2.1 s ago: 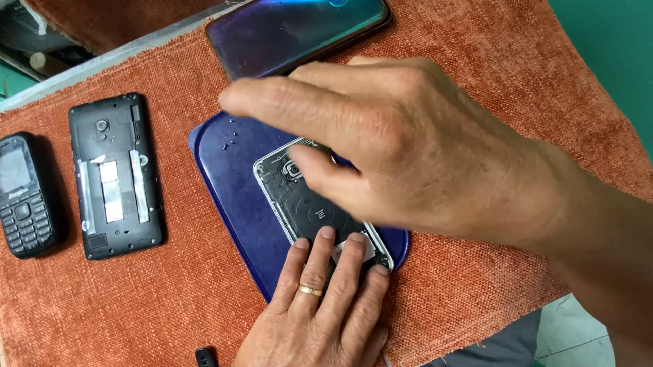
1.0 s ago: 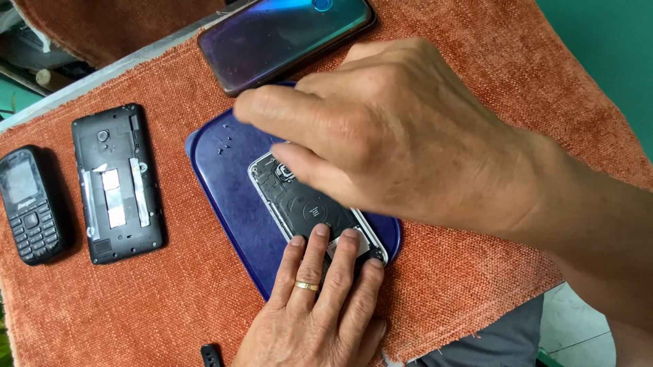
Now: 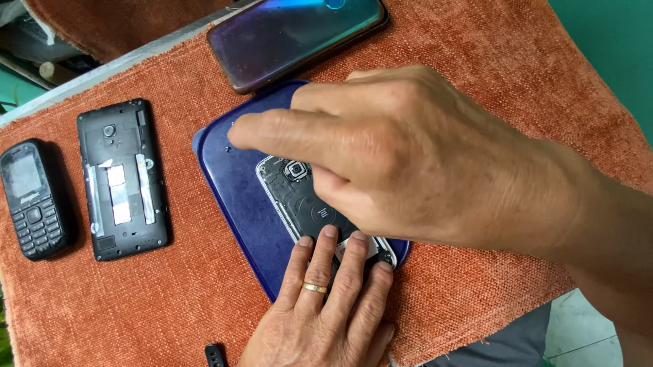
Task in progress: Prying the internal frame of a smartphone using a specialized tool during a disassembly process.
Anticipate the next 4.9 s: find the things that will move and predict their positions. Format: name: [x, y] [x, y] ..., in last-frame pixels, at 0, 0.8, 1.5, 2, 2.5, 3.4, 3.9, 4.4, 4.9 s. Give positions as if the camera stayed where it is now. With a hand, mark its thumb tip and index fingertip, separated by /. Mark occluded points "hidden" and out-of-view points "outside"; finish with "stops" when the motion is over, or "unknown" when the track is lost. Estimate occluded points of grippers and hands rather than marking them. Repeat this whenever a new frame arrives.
left hand: [396, 318]/[389, 264] [397, 316]/[385, 267] [394, 313]/[385, 268] [391, 312]/[382, 268] [398, 318]/[384, 268] [383, 312]/[373, 265] [381, 310]/[371, 272] [301, 206]/[264, 168] [273, 174]/[266, 169]
right hand: [338, 123]/[244, 137] [286, 143]/[232, 127] [275, 136]/[245, 112] [313, 128]/[234, 120] [296, 121]/[250, 107] [319, 103]/[272, 88] [312, 103]/[270, 90] [276, 111]/[243, 87] [263, 111]/[237, 69]

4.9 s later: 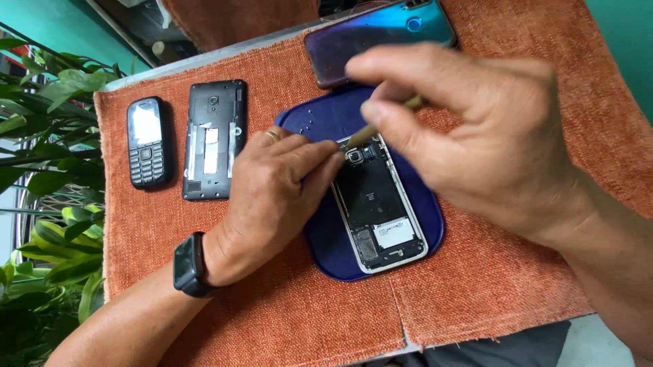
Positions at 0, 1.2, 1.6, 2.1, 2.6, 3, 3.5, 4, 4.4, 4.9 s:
small brass-colored screwdriver: [382, 122] [466, 100] [442, 153] [404, 143] [401, 141] [380, 137] [364, 131] hidden hidden hidden
left hand: [342, 156]/[336, 151] [418, 302]/[405, 281] [410, 320]/[417, 289] [411, 315]/[414, 273] [411, 310]/[417, 270] [417, 315]/[414, 271] [412, 309]/[414, 265] stops
right hand: [362, 98]/[356, 64] [441, 93]/[430, 49] [403, 125]/[400, 106] [379, 127]/[389, 91] [373, 127]/[383, 88] [337, 130]/[348, 123] [333, 117]/[343, 124] [345, 124]/[294, 106] [335, 114]/[307, 113] [355, 125]/[306, 114]

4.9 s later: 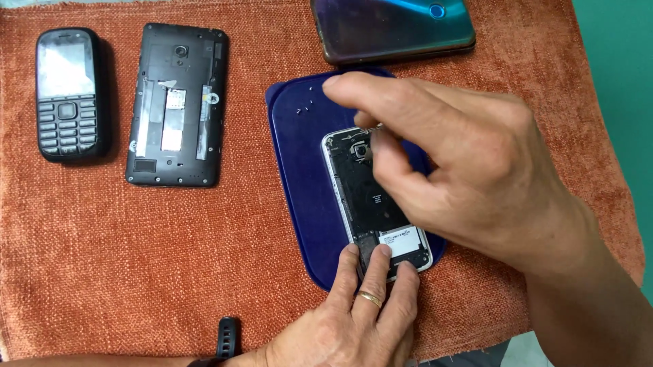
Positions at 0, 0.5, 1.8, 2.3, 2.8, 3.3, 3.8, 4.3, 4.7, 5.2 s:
small brass-colored screwdriver: hidden hidden hidden [391, 144] [382, 130] [396, 135] hidden hidden hidden hidden
left hand: [410, 322]/[412, 277] [413, 327]/[415, 276] [418, 334]/[416, 280] [419, 262]/[428, 240] [392, 339]/[404, 293] [413, 341]/[411, 297] [410, 343]/[413, 291] [413, 340]/[417, 287] [408, 342]/[414, 292] [410, 342]/[415, 292]
right hand: [390, 113]/[336, 88] [370, 115]/[347, 86] [355, 94]/[353, 84] [337, 117]/[312, 68] [383, 120]/[336, 67] [375, 109]/[348, 97] [365, 92]/[354, 115] [401, 116]/[329, 98] [395, 113]/[331, 104] [379, 117]/[334, 105]

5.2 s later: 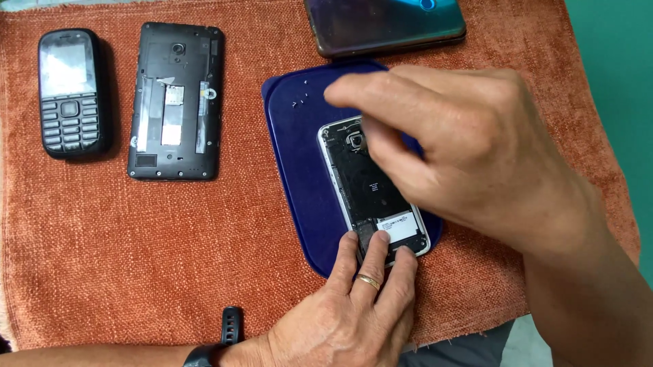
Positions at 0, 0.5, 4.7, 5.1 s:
left hand: [411, 318]/[415, 272] [412, 318]/[416, 273] [456, 359]/[438, 342] [403, 342]/[421, 290]
right hand: [376, 99]/[333, 89] [359, 97]/[326, 72] [376, 117]/[353, 104] [366, 116]/[327, 99]

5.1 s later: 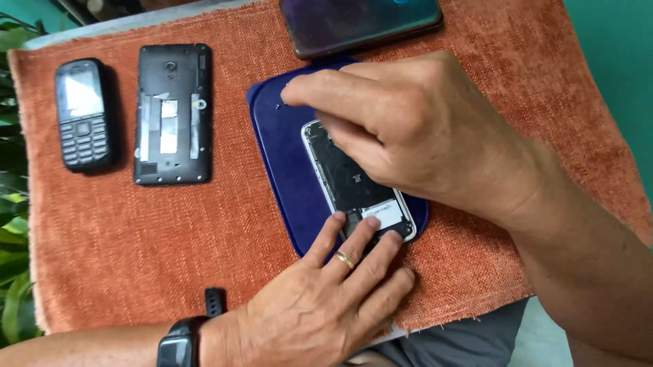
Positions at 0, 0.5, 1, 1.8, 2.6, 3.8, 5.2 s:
left hand: [394, 323]/[411, 272] [395, 320]/[408, 276] [391, 310]/[403, 275] [386, 308]/[404, 275] [384, 304]/[405, 270] [388, 313]/[409, 279] [392, 314]/[409, 277]
right hand: [331, 106]/[288, 93] [324, 91]/[286, 66] [331, 111]/[271, 92] [323, 87]/[299, 76] [347, 106]/[290, 83] unknown

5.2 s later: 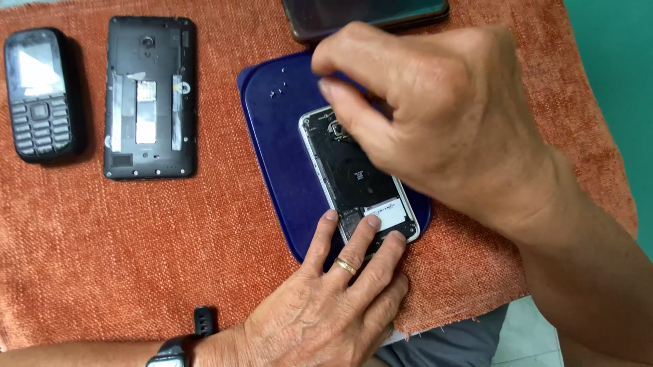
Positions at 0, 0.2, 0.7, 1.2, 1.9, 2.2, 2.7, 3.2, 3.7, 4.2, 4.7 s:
left hand: [390, 321]/[407, 281] [395, 319]/[407, 281] [396, 308]/[407, 280] [391, 302]/[406, 277] [391, 304]/[408, 279] [396, 307]/[409, 279] [395, 309]/[410, 282] [401, 314]/[409, 282] [404, 320]/[409, 283] [394, 307]/[404, 281] [393, 317]/[405, 282]
right hand: [327, 70]/[322, 72] [359, 88]/[295, 60] [329, 94]/[294, 46] [345, 93]/[283, 63] [354, 95]/[282, 57] [334, 83]/[326, 63] [356, 98]/[289, 40] [326, 99]/[306, 61] [335, 103]/[284, 55] [328, 89]/[311, 61] [312, 73]/[310, 58]

